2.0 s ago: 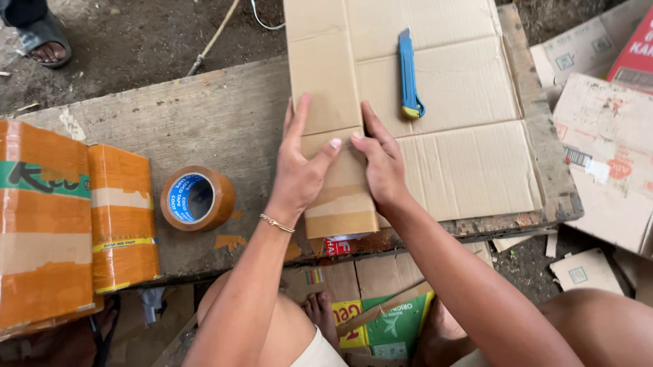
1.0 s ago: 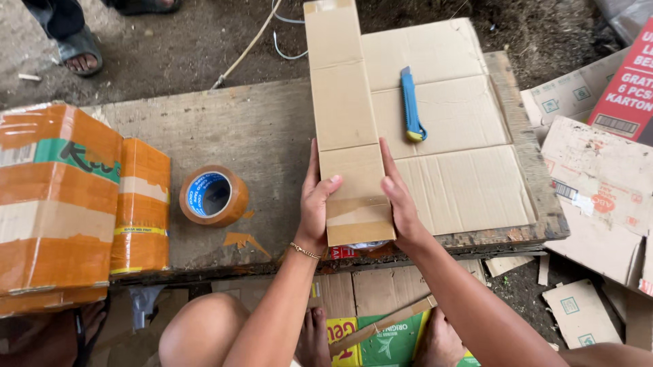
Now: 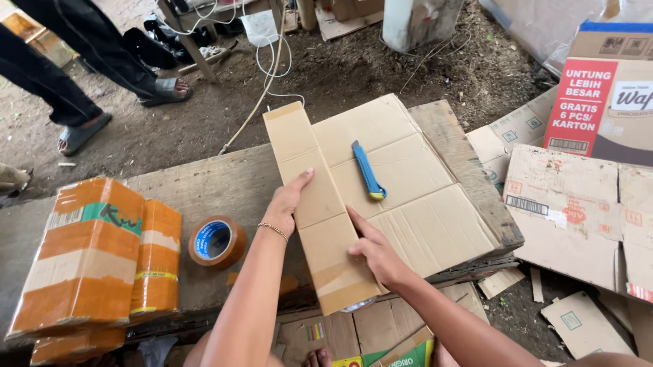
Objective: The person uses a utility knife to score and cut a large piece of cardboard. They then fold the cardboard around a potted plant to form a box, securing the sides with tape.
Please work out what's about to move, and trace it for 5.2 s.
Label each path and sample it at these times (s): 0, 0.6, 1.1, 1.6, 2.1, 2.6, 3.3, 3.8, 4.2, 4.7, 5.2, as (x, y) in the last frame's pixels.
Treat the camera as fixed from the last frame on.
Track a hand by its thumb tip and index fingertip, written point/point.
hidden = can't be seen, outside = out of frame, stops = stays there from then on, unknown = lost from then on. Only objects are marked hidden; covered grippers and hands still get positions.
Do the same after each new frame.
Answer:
large partly folded brown cardboard sheet: (335, 199) (346, 190) (338, 196) (330, 194) (340, 184) (331, 200) (335, 197) (337, 203) (336, 205) (341, 202) (344, 202)
blue utility knife: (367, 171) (367, 171) (367, 171) (367, 171) (367, 171) (367, 171) (367, 171) (367, 171) (366, 164) (461, 156) (466, 156)
left hand: (311, 173)/(314, 182) (330, 165)/(318, 176) (315, 170)/(293, 166) (300, 153)/(285, 134) (304, 143)/(289, 129) (306, 166)/(316, 145) (329, 176)/(326, 162) (337, 193)/(329, 175) stops
right hand: (356, 249)/(345, 208) (346, 178)/(349, 197) (333, 186)/(344, 201) (319, 171)/(323, 148) (315, 159)/(319, 136) (315, 169)/(313, 147) (354, 229)/(345, 202) (348, 279)/(357, 241) (377, 186)/(380, 173) (467, 177)/(484, 164) (457, 243)/(461, 238)

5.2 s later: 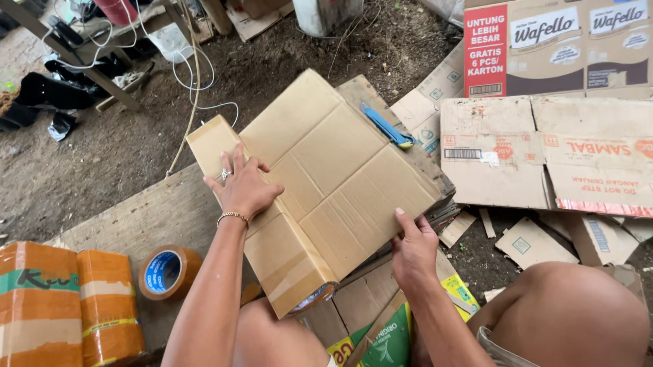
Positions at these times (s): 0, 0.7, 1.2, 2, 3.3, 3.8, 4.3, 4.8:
large partly folded brown cardboard sheet: (288, 199) (283, 197) (285, 193) (279, 198) (274, 197) (280, 200) stops
left hand: (278, 192)/(268, 173) (278, 190)/(267, 168) (273, 178)/(240, 169) (309, 259)/(287, 236) (250, 151)/(238, 163) (229, 145)/(207, 121) (228, 143)/(208, 126) (228, 144)/(208, 128)
right hand: (399, 208)/(404, 203) (328, 261)/(335, 250) (331, 259)/(345, 244) (339, 258)/(352, 244) (312, 279)/(313, 236) stops

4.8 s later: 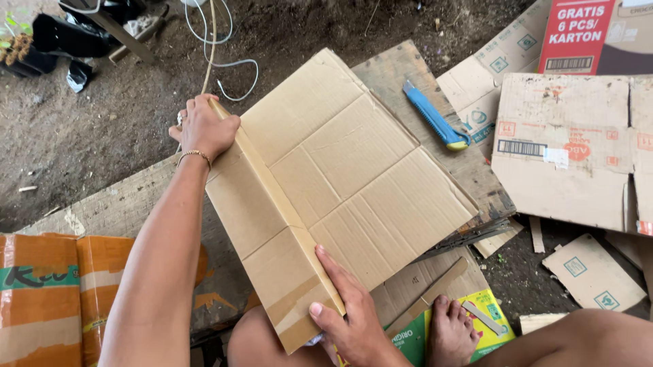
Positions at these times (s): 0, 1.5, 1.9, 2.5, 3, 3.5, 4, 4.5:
left hand: (234, 122)/(212, 100) (302, 258)/(283, 224) (303, 260)/(284, 226) (305, 254)/(285, 221) (305, 260)/(311, 230) (314, 282)/(293, 257) (319, 279)/(298, 254) (286, 238)/(274, 214)
right hand: (314, 308)/(321, 250) (320, 314)/(339, 278) (324, 315)/(342, 280) (296, 322)/(350, 292) (295, 320)/(341, 291) (287, 326)/(334, 292) (313, 345)/(331, 271) (307, 314)/(326, 265)

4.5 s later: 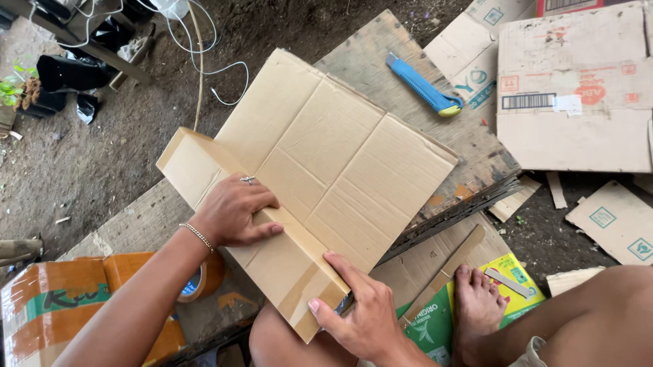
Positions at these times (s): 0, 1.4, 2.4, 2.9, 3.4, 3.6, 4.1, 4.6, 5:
large partly folded brown cardboard sheet: (284, 209) (281, 208) (283, 206) (270, 202) (259, 201) (250, 211) (254, 221) (265, 214) (291, 211)
left hand: (288, 233)/(275, 211) (211, 147)/(204, 155) (200, 146)/(200, 155) (202, 146)/(202, 155) (203, 147)/(202, 154) (202, 145)/(202, 150) (203, 167)/(195, 162) (285, 244)/(231, 225) (309, 264)/(261, 211)
right hand: (316, 303)/(330, 253) (360, 262)/(356, 271) (354, 268)/(361, 252) (347, 270)/(346, 248) (330, 275)/(329, 259) (329, 273)/(331, 256) (332, 262)/(338, 266) (349, 244)/(349, 251) (358, 267)/(344, 271)

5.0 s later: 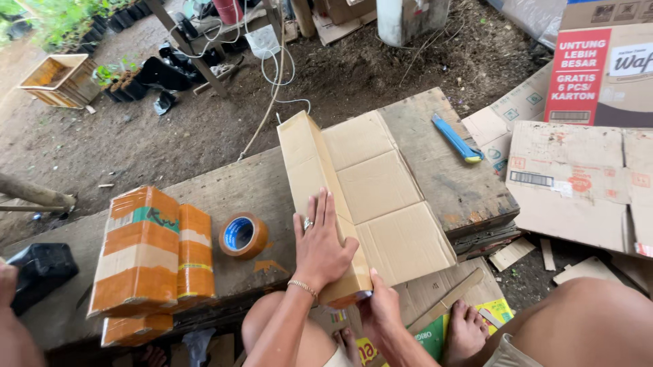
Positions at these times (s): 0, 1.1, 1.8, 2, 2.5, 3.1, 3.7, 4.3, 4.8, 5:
large partly folded brown cardboard sheet: (339, 204) (340, 200) (354, 194) (343, 199) (337, 198) (348, 156) (344, 173) (352, 161) (347, 173) (346, 172)
left hand: (349, 240)/(324, 191) (317, 205)/(309, 194) (343, 187)/(305, 168) (328, 187)/(312, 169) (345, 261)/(312, 229) (356, 201)/(327, 177) (349, 218)/(331, 191) (364, 207)/(324, 188) (362, 207)/(348, 207) (359, 207)/(352, 206)
right hand: (375, 269)/(362, 272) (321, 177)/(332, 162) (351, 174)/(349, 174) (340, 178)/(342, 174) (328, 181)/(331, 175) (376, 180)/(363, 164) (362, 201)/(366, 185) (380, 214)/(376, 192) (374, 212)/(370, 187) (370, 213)/(364, 186)

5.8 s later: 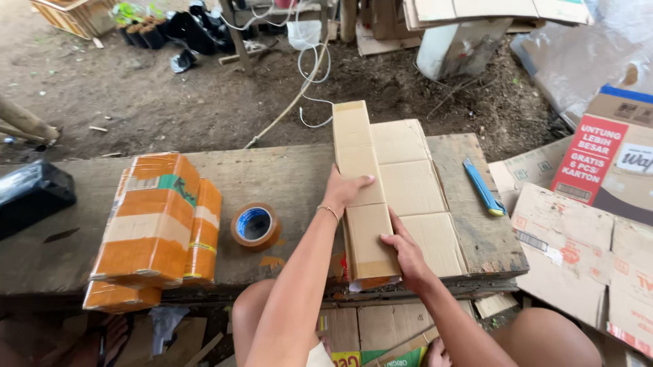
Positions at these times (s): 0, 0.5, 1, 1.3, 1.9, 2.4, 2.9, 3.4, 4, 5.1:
large partly folded brown cardboard sheet: (377, 194) (375, 193) (378, 191) (362, 214) (360, 220) (360, 211) (361, 208) stops
blue utility knife: (483, 188) (483, 188) (483, 188) (483, 188) (483, 188) (483, 188) (483, 188) (483, 188) (485, 181) (397, 167)
left hand: (371, 179)/(352, 166) (369, 180)/(349, 154) (372, 181)/(343, 158) (354, 199)/(328, 177) (363, 150)/(359, 125) (355, 236)/(322, 211) (361, 255)/(332, 227) (358, 190)/(334, 188) (355, 188)/(342, 189) (358, 191)/(321, 178)
right hand: (387, 238)/(387, 207) (372, 153)/(368, 151) (381, 155)/(373, 161) (362, 177)/(361, 172) (363, 178)/(361, 173) (361, 173)/(360, 169) (373, 240)/(372, 220) (374, 238)/(368, 219) (467, 200)/(477, 180) (399, 174)/(402, 162)

